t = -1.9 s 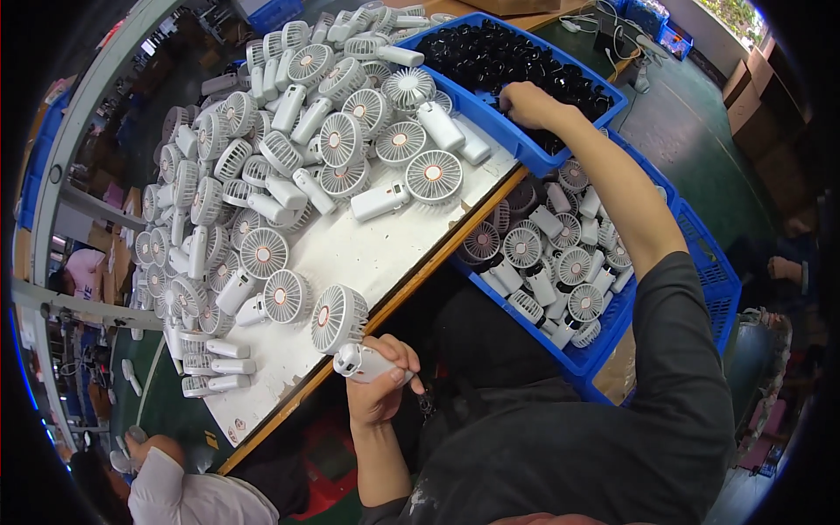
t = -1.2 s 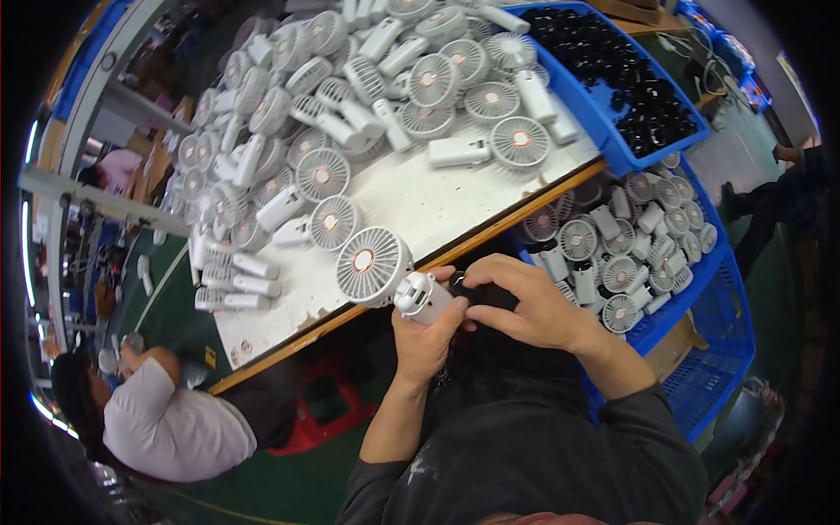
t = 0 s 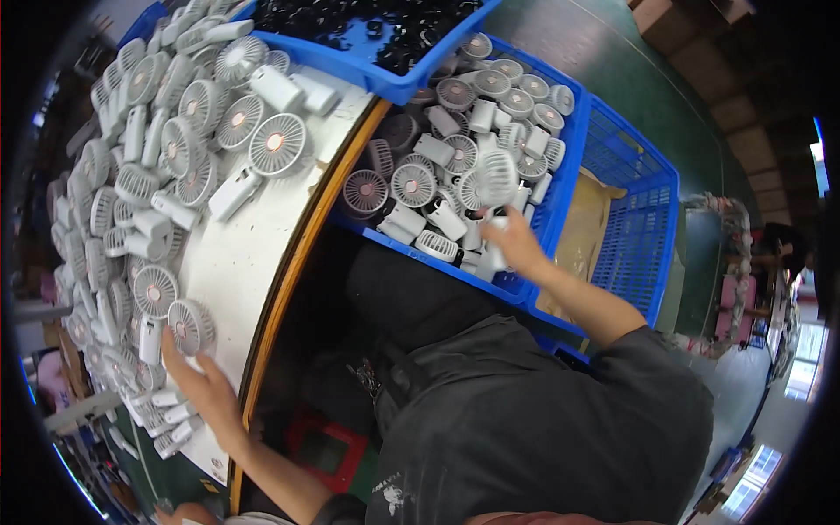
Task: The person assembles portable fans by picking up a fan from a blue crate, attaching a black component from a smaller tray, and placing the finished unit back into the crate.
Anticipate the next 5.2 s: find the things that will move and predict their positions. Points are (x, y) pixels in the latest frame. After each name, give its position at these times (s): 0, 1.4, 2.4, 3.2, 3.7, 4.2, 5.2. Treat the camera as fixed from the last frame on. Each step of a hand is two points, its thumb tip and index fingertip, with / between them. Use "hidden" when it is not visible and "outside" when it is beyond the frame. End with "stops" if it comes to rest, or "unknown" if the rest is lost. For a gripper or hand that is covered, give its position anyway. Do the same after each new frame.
white handheld fan: (192, 333) (309, 331) (267, 320) (269, 329) (289, 324) (364, 255) (558, 96)
black plastic clip: hidden hidden hidden (282, 330) (283, 351) (368, 291) hidden
left hand: (195, 357)/(167, 328) (273, 361)/(248, 314) (311, 333)/(296, 313) (301, 341)/(288, 323) (257, 363)/(300, 307) (348, 335)/(288, 306) (281, 374)/(267, 351)
right hand: (479, 227)/(481, 214) (347, 371)/(329, 328) (387, 31)/(387, 31) (312, 334)/(284, 324) (302, 364)/(261, 351) (346, 327)/(319, 300) (548, 115)/(556, 110)

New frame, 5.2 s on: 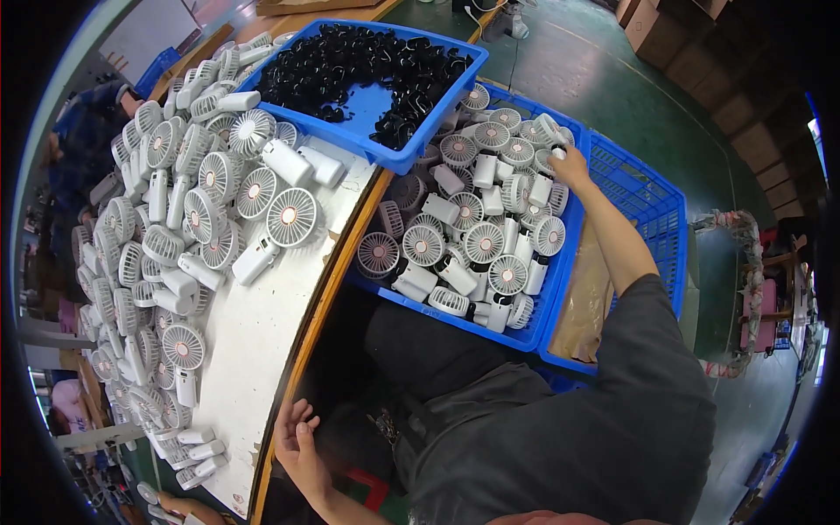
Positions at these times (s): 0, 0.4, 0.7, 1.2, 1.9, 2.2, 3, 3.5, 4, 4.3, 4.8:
white handheld fan: (554, 139) (546, 120) (527, 103) (538, 115) hidden hidden (526, 111) (514, 113) (511, 109) (504, 107) (512, 96)
white handheld fan: (184, 360) (184, 360) (184, 360) (184, 360) (184, 360) (197, 351) (336, 402) (355, 377) (356, 370) (359, 369) (360, 365)
left hand: (300, 423)/(288, 402) (277, 424)/(265, 407) (290, 420)/(277, 404) (286, 420)/(274, 405) (204, 375)/(172, 367) (206, 366)/(181, 356) (357, 412)/(324, 388) (371, 388)/(345, 371) (372, 382)/(352, 368) (374, 380)/(357, 368) (378, 375)/(343, 360)
right hand: (548, 159)/(555, 152) (545, 139)/(553, 130) (540, 116)/(541, 103) (534, 113)/(537, 103) (403, 333)/(392, 328) (386, 376)/(375, 368) (550, 132)/(552, 125) (529, 125)/(532, 118) (523, 119)/(528, 118) (516, 118)/(519, 114) (490, 154)/(485, 147)

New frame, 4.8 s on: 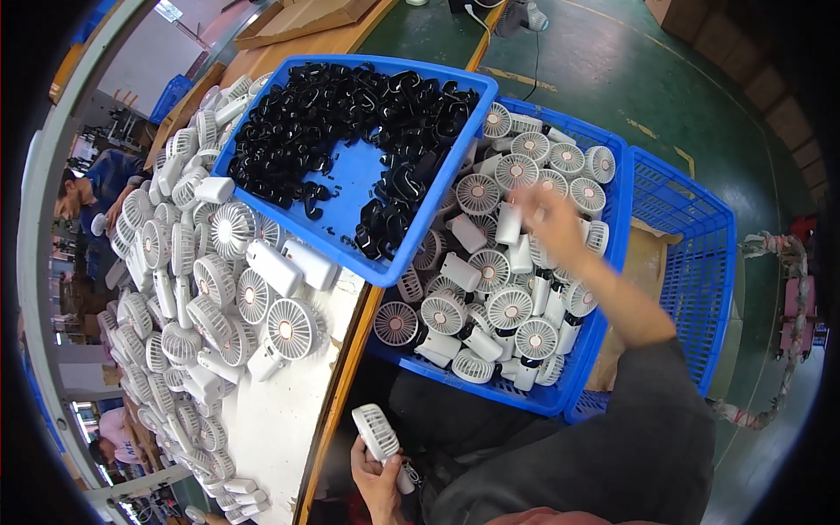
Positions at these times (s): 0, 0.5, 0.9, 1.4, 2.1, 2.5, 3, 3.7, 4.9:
white handheld fan: (382, 445) (398, 438) (392, 457) (334, 477) (303, 488) (312, 486) (327, 492) (367, 463) hidden
white handheld fan: hidden hidden hidden hidden hidden outside outside outside (311, 519)
black plastic clip: hidden hidden hidden hidden (301, 349) (347, 488) (318, 495) (385, 470) hidden
left hand: (399, 454)/(368, 432) (376, 465)/(345, 436) (369, 452)/(352, 431) (377, 508)/(366, 460) (349, 497)/(337, 488) (341, 492)/(336, 474) (350, 507)/(364, 486) (375, 496)/(298, 469) (329, 515)/(301, 466)
right hand: (518, 209)/(512, 197) (412, 467)/(403, 436) (410, 480)/(406, 451) (369, 369)/(384, 352) (303, 353)/(273, 321) (369, 486)/(337, 490) (334, 491)/(311, 493) (394, 498)/(375, 476) (479, 297)/(477, 279)

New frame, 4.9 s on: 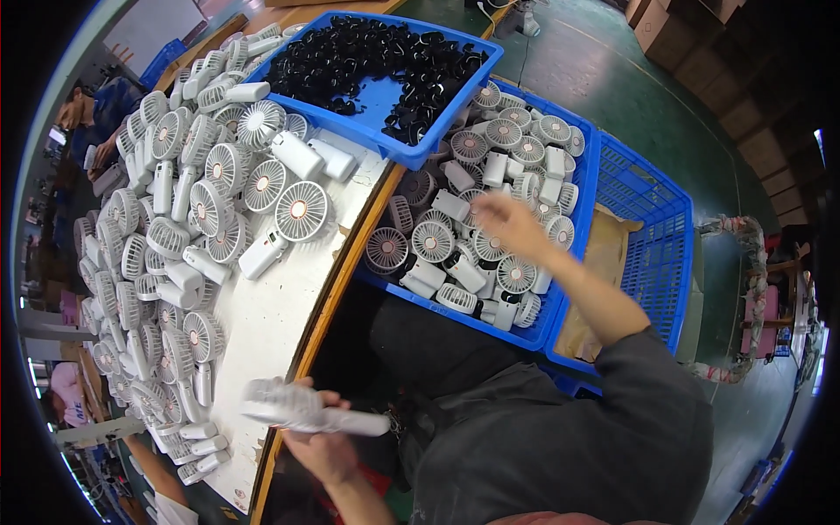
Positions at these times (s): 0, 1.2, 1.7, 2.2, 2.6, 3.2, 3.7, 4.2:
white handheld fan: (308, 412) (244, 451) (232, 454) (225, 492) (226, 468) (441, 261) (508, 136) hidden
white handheld fan: (180, 365) (180, 365) (180, 365) (180, 365) (180, 365) (182, 362) (183, 360) (241, 419)
black plastic clip: hidden hidden (339, 329) (304, 399) (333, 392) hidden hidden hidden
left hand: (317, 434)/(281, 382) (347, 391)/(341, 365) (331, 370)/(319, 341) (325, 411)/(354, 387) (318, 388)/(340, 363) (195, 379)/(169, 371) (192, 381)/(173, 367) (247, 438)/(242, 392)
right hand: (475, 218)/(472, 206) (511, 10)/(506, 3) (354, 334)/(325, 307) (330, 391)/(293, 393) (354, 411)/(300, 386) (469, 268)/(466, 251) (516, 157)/(518, 137) (439, 211)/(435, 201)

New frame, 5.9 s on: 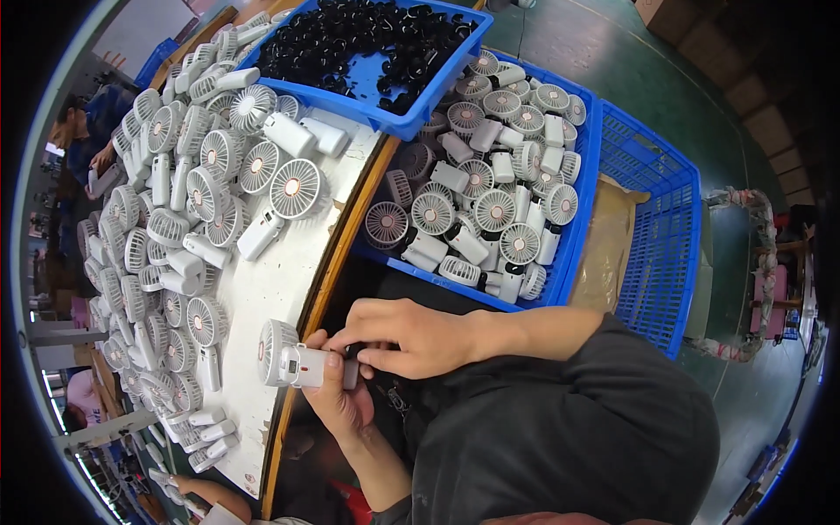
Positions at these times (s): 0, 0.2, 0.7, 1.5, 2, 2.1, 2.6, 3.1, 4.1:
white handheld fan: (299, 360) (325, 361) (339, 350) (379, 319) (398, 306) (399, 301) (417, 286) (424, 168) hidden
white handheld fan: (207, 335) (207, 335) (207, 335) (207, 335) (207, 335) (207, 335) (207, 335) (207, 335) (313, 372)
black plastic clip: (353, 350) (358, 356) (346, 347) (412, 331) (424, 312) (422, 307) (450, 293) hidden hidden
left hand: (335, 355)/(323, 330) (346, 365)/(348, 342) (310, 372)/(337, 328) (398, 326)/(414, 295) (408, 308)/(431, 285) (405, 302)/(430, 281) (466, 316)/(418, 278) (389, 386)/(353, 354) (288, 389)/(260, 377)
right hand: (362, 346)/(336, 335) (378, 366)/(357, 352) (366, 385)/(334, 358) (422, 354)/(402, 289) (435, 341)/(421, 277) (434, 337)/(421, 273) (459, 310)/(433, 269) (428, 174)/(429, 147) (357, 394)/(348, 374)

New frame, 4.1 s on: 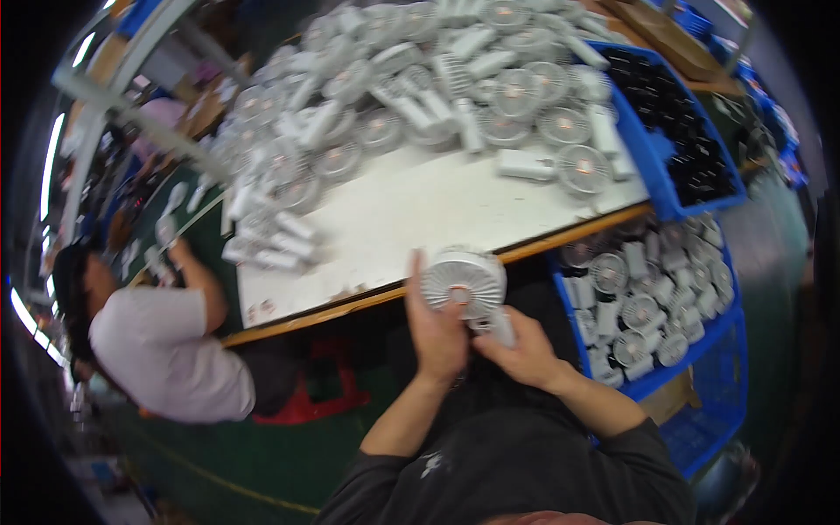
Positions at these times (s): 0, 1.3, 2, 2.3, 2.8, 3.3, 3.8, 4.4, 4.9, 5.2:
white handheld fan: (471, 295) (469, 261) (501, 288) (502, 284) (647, 290) (649, 277) hidden hidden hidden hidden
white handheld fan: (261, 256) (261, 256) (261, 256) (261, 256) (261, 256) (261, 256) (261, 256) (373, 280) (465, 314) (437, 309)
black plastic clip: hidden (565, 248) (499, 283) (503, 299) hidden hidden hidden hidden hidden hidden
left hand: (452, 289)/(416, 256) (525, 304)/(522, 274) (526, 326)/(532, 317) (489, 282)/(522, 270) (521, 323)/(506, 273) (393, 311)/(384, 280) (245, 260)/(220, 265) (369, 268)/(324, 243) (440, 278)/(453, 260) (467, 357)/(487, 300)
right hand: (477, 342)/(480, 321) (581, 236)/(571, 227) (517, 300)/(513, 273) (510, 328)/(506, 280) (624, 318)/(638, 297) (634, 281)/(642, 269) (568, 312)/(562, 300) (477, 345)/(477, 291) (480, 359)/(476, 335) (494, 349)/(488, 327)

